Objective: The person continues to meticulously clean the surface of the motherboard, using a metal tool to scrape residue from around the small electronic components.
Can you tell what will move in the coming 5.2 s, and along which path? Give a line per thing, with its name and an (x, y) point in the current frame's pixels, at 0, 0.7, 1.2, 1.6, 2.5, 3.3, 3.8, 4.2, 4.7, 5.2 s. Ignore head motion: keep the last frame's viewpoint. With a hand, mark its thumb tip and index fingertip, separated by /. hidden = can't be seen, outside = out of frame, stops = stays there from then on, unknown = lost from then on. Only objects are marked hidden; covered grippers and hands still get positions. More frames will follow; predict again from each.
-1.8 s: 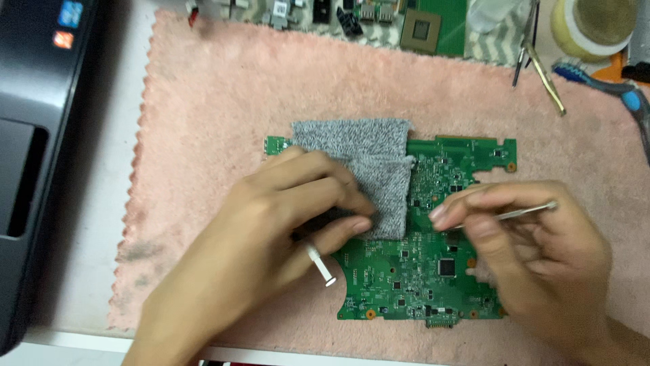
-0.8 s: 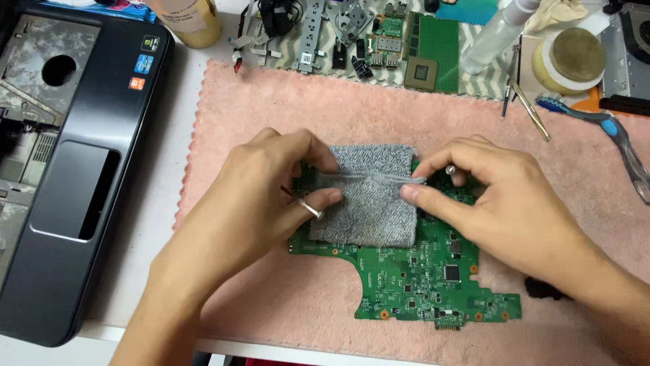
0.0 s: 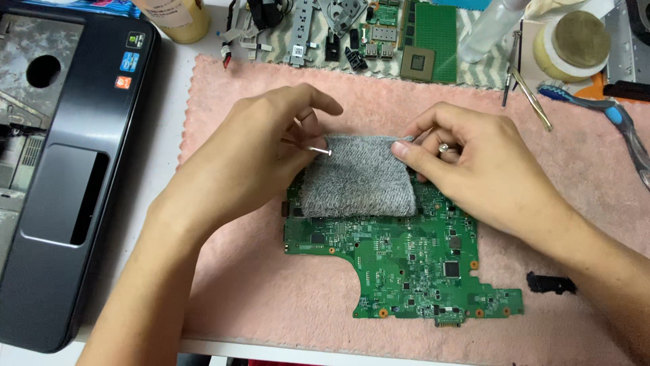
silver precision screwdriver: (306, 146) (332, 223) (291, 285) (336, 322) (338, 321) (337, 321) (342, 318) (338, 331) (342, 328) (342, 308)
silver flat-tip precision screwdriver: (444, 149) (427, 200) (581, 187) (471, 239) (444, 253) (444, 255) (454, 265) (445, 283) (436, 289) (442, 253)
left hand: (310, 145)/(337, 118) (365, 213)/(365, 200) (347, 260)/(331, 260) (388, 299)/(375, 267) (381, 295)/(379, 261) (380, 292)/(377, 258) (392, 283)/(386, 248) (386, 295)/(392, 282) (368, 282)/(377, 269) (377, 262)/(376, 246)
right hand: (396, 151)/(406, 149) (391, 216)/(387, 198) (547, 173)/(475, 192) (447, 256)/(448, 244) (416, 251)/(417, 249) (417, 250)/(420, 248) (421, 269)/(421, 261) (414, 300)/(412, 276) (405, 298)/(398, 272) (415, 249)/(414, 248)

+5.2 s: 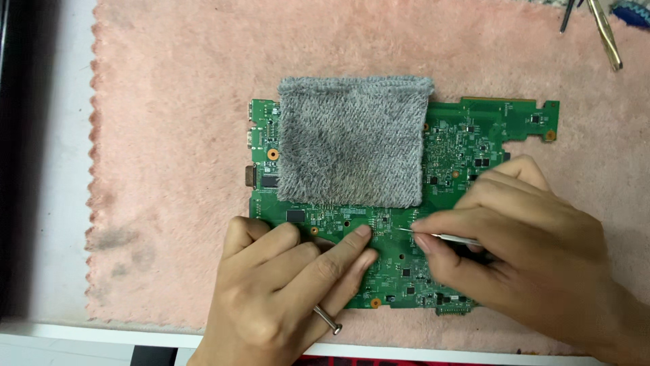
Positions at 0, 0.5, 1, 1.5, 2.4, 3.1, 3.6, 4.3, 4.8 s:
silver precision screwdriver: (321, 313) (328, 314) (330, 315) (329, 313) (329, 313) (331, 323) stops
silver flat-tip precision screwdriver: (454, 238) (446, 236) (439, 235) (443, 237) (441, 238) (442, 241) (441, 238) (446, 242) (445, 244)
left hand: (370, 250)/(369, 231) (374, 252)/(375, 226) (373, 252)/(372, 220) (373, 253)/(371, 222) (373, 255)/(371, 222) (383, 263)/(366, 248) (382, 259)/(366, 247) (383, 261)/(353, 274) (383, 261)/(357, 268)
right hand: (419, 230)/(418, 230) (411, 224)/(411, 232) (407, 229)/(407, 230) (410, 233)/(410, 231) (412, 230)/(411, 233) (411, 227)/(413, 237) (404, 232)/(406, 231) (418, 234)/(423, 237) (411, 231)/(416, 239)

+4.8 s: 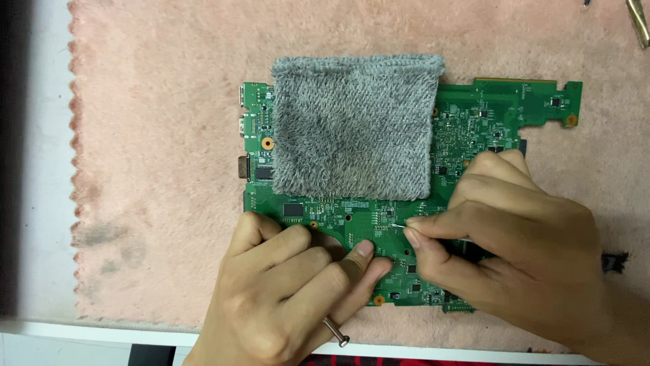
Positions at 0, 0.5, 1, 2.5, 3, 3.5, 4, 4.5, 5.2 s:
silver precision screwdriver: (330, 324) (329, 326) (327, 330) (323, 326) (326, 328) (330, 333) (326, 332) (328, 342) (328, 338)
left hand: (385, 257)/(357, 265) (384, 258)/(358, 264) (385, 262)/(357, 268) (381, 253)/(343, 278) (383, 259)/(353, 270) (384, 264)/(352, 276) (381, 258)/(340, 281) (385, 259)/(325, 299) (386, 259)/(323, 299)
right hand: (415, 224)/(420, 233) (404, 220)/(438, 246) (408, 224)/(426, 241) (406, 227)/(429, 247) (413, 230)/(425, 247) (404, 232)/(406, 233) (403, 228)/(399, 231) (411, 234)/(407, 234) (405, 235)/(401, 238)

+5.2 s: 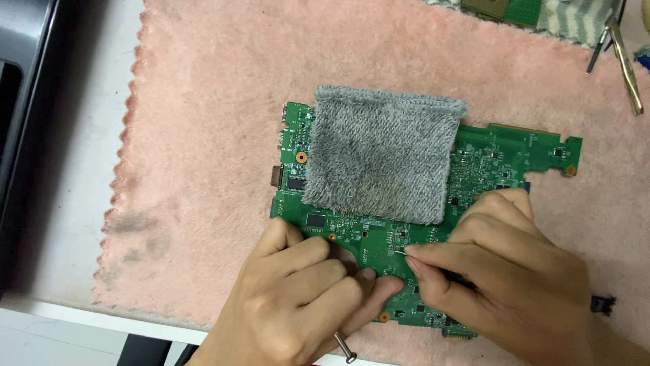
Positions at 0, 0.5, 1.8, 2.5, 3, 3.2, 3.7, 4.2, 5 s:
silver flat-tip precision screwdriver: (450, 269) (528, 249) (451, 266) (451, 268) (450, 270) (453, 266) (456, 260) (457, 261) (468, 260)
left hand: (399, 274)/(338, 305) (402, 274)/(378, 275) (398, 282)/(376, 283) (395, 280)/(370, 286) (394, 280)/(359, 294) (396, 280)/(363, 291) (395, 280)/(361, 294) (393, 278)/(359, 296) (395, 278)/(352, 296)
right hand: (415, 255)/(410, 257) (465, 236)/(485, 226) (416, 265)/(410, 254) (419, 259)/(413, 259) (416, 263)/(411, 262) (420, 255)/(414, 261) (421, 249)/(420, 252) (427, 250)/(424, 255) (449, 251)/(438, 252)

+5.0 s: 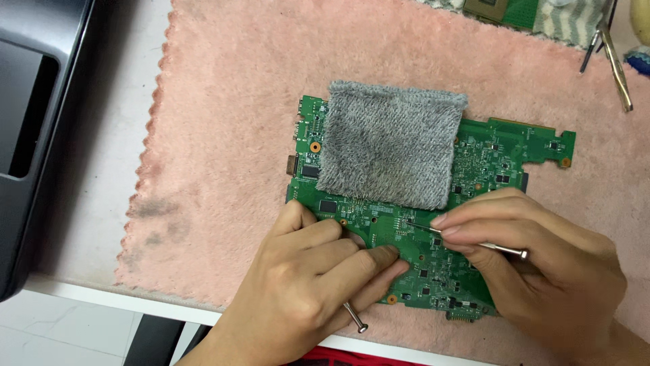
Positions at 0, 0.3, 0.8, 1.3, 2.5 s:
right hand: (456, 234)/(446, 236) (447, 238)/(439, 237) (442, 243)/(435, 241) (445, 243)/(440, 242) (450, 242)/(443, 240)

